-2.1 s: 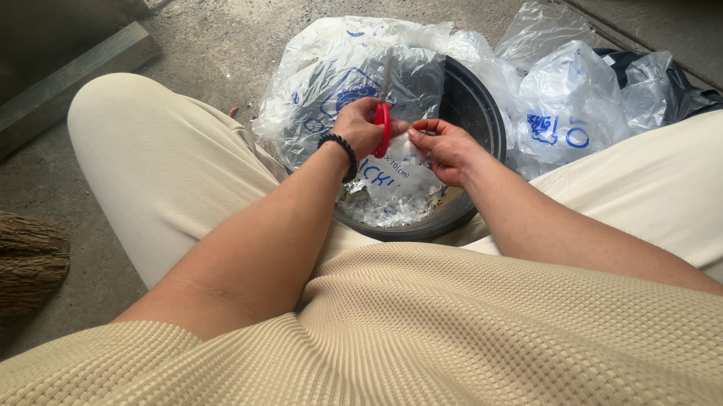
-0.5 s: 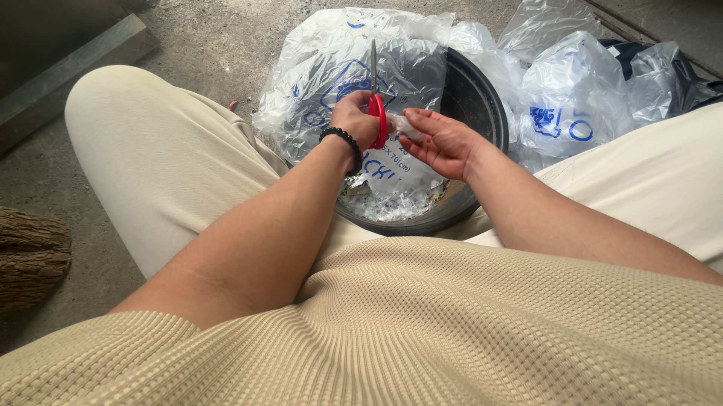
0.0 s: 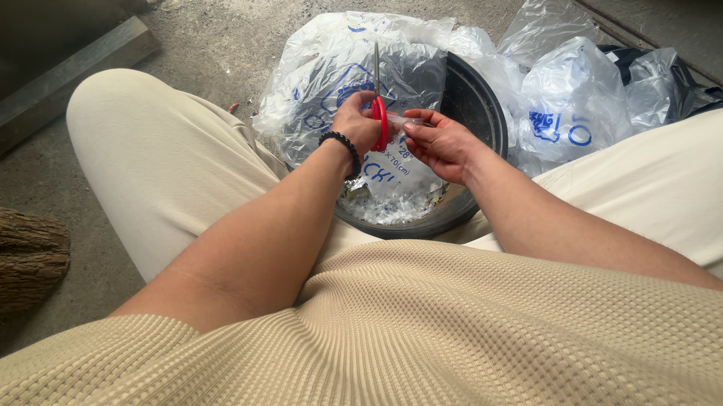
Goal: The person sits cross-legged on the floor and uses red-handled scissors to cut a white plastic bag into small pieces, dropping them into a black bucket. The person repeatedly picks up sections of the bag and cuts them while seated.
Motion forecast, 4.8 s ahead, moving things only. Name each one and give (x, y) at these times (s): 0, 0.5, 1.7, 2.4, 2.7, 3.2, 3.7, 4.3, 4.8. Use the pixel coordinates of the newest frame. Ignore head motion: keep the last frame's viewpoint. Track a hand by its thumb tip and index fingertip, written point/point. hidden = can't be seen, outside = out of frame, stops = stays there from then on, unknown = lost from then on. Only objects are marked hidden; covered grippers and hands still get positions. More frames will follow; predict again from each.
red-handled scissors: (378, 104) (377, 98) (403, 154) (395, 161) (399, 163) (398, 155) (393, 163) stops
small piece of white plastic bag: (401, 122) (399, 121) (408, 129) (410, 135) (410, 131) (400, 134) (407, 140) stops
left hand: (398, 127)/(377, 94) (392, 119)/(380, 86) (426, 137)/(408, 175) (414, 178)/(389, 179) (421, 148)/(393, 190) (418, 137)/(400, 168) (420, 164)/(377, 185) (421, 167)/(381, 197) (422, 166)/(379, 187)
right hand: (409, 127)/(408, 117) (414, 118)/(417, 110) (418, 131)/(418, 127) (418, 135)/(416, 131) (423, 135)/(420, 130) (415, 132)/(411, 133) (414, 141)/(415, 137) stops

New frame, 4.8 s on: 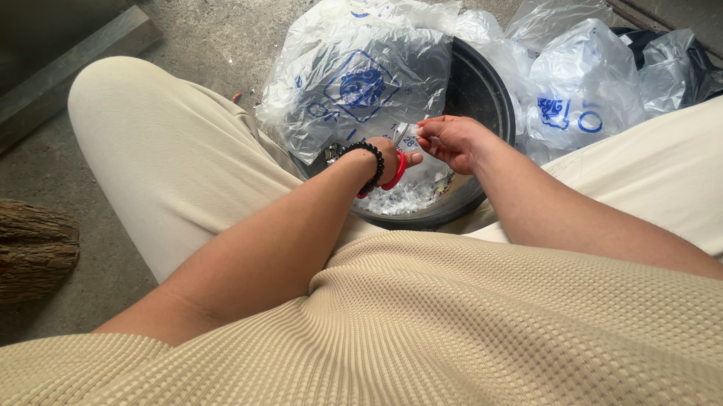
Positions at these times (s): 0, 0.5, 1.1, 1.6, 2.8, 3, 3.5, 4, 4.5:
left hand: (425, 157)/(382, 179) (416, 114)/(407, 151) (418, 121)/(412, 156) (426, 139)/(402, 175) (421, 161)/(386, 182) (423, 133)/(401, 173) (425, 129)/(405, 162) (413, 168)/(373, 164) (406, 177)/(373, 159)
right hand: (420, 129)/(420, 126) (423, 123)/(421, 121) (412, 122)/(411, 124) (415, 130)/(414, 129) (414, 134)/(412, 131) (417, 124)/(414, 122) (407, 129)/(408, 125) (412, 130)/(416, 127) (410, 140)/(416, 133)

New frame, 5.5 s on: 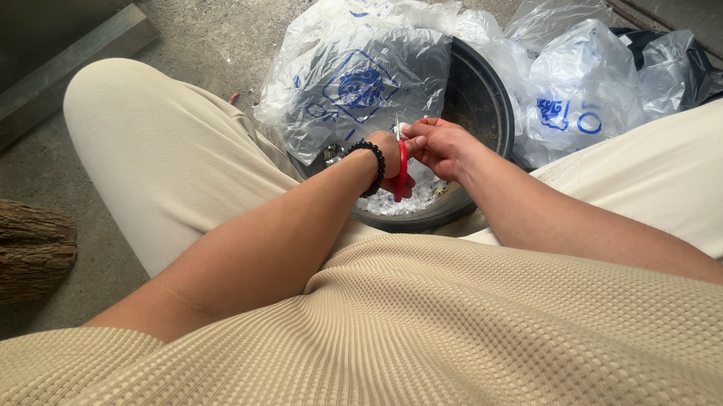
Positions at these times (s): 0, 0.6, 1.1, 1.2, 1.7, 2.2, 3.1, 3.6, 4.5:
red-handled scissors: (402, 150) (371, 117) (395, 135) (404, 141) (404, 145) (394, 151) (392, 159) (393, 159) (404, 147)
left hand: (425, 135)/(403, 163) (392, 129)/(371, 122) (401, 102)/(399, 149) (420, 114)/(411, 161) (426, 126)/(408, 158) (417, 162)/(377, 170) (415, 174)/(373, 175) (417, 177)/(378, 187) (426, 129)/(413, 161)
right hand: (407, 129)/(416, 125) (400, 133)/(404, 127) (412, 124)/(417, 119) (414, 117)/(419, 118) (407, 127)/(414, 121) (415, 136)/(418, 129) (412, 142)/(416, 136) (411, 144)/(418, 136) (410, 134)/(414, 128)

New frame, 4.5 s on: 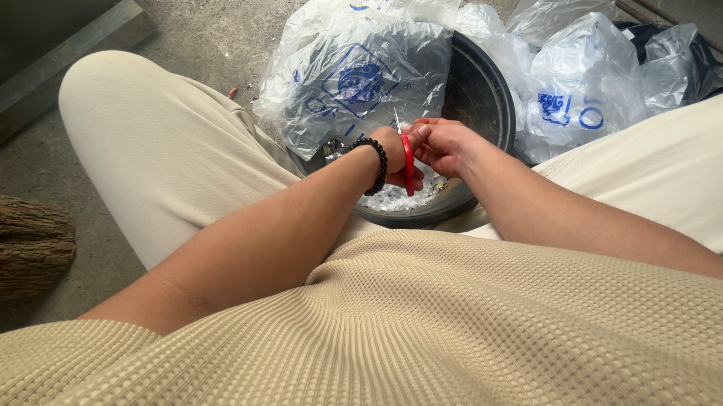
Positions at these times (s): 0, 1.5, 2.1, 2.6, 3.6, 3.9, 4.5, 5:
red-handled scissors: (404, 142) (387, 129) (375, 116) (403, 138) (402, 142) (404, 142) (405, 143) (400, 149)
small piece of white plastic bag: (406, 127) (407, 151) (401, 133) (424, 110) (419, 112) (420, 113) (415, 119) (411, 134)
left hand: (427, 124)/(413, 157) (407, 145)/(384, 130) (395, 132)/(380, 121) (425, 124)/(392, 165) (429, 134)/(392, 176) (433, 146)/(394, 173) (430, 147)/(394, 169) (418, 167)/(381, 159)
right hand: (410, 129)/(415, 124) (410, 153)/(413, 137) (409, 127)/(414, 126) (427, 110)/(438, 104) (423, 115)/(435, 104) (421, 113)/(434, 106) (418, 120)/(431, 113) (414, 133)/(432, 112)

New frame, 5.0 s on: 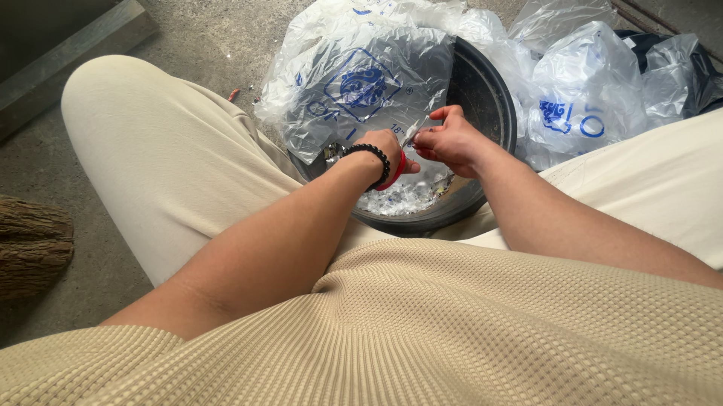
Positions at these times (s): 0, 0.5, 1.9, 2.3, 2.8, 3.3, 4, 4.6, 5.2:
small piece of white plastic bag: (412, 139) (416, 139) (425, 114) (422, 119) (420, 135) (418, 148) (418, 148) (420, 146) (414, 145)
left hand: (420, 172)/(382, 163) (421, 171)/(386, 160) (435, 138)/(396, 178) (430, 139)/(401, 169) (425, 159)/(384, 166) (418, 173)/(388, 179) (420, 164)/(382, 171) (420, 174)/(373, 179) (426, 177)/(382, 179)
right hand: (415, 138)/(434, 117) (414, 141)/(432, 120) (427, 119)/(440, 112) (421, 124)/(434, 116) (422, 137)/(436, 122) (423, 150)/(441, 115) (421, 149)/(443, 113) stops

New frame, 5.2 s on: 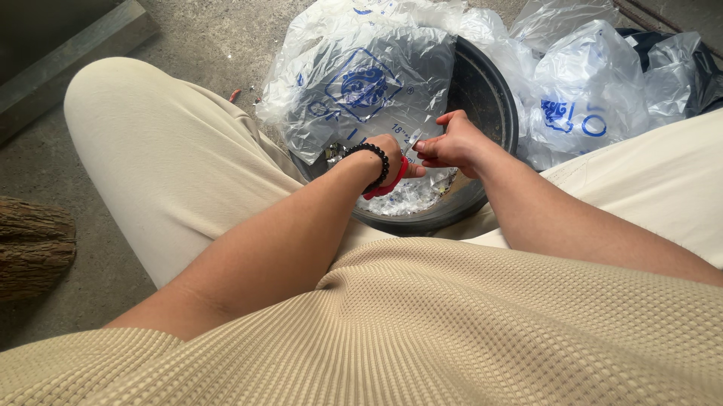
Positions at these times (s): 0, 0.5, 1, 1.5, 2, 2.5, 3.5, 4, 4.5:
red-handled scissors: (403, 161) (384, 125) (387, 127) (392, 137) (402, 152) (406, 154) (407, 151) (393, 157) (317, 101)
small piece of white plastic bag: (415, 145) (407, 154) (404, 150) (414, 132) (420, 130) (417, 133) (409, 128) hidden hidden
left hand: (426, 177)/(382, 180) (410, 140)/(391, 138) (404, 144)/(394, 138) (409, 119)/(396, 151) (431, 149)/(402, 173) (432, 150)/(407, 176) (433, 145)/(408, 172) (416, 172)/(374, 157) (350, 118)/(339, 98)
right hand: (419, 145)/(441, 123) (410, 158)/(424, 120) (407, 152)/(421, 124) (415, 133)/(437, 118) (425, 129)/(449, 116) (419, 132)/(441, 122) (414, 126)/(413, 131) (413, 137)/(423, 126) (394, 163)/(422, 109)

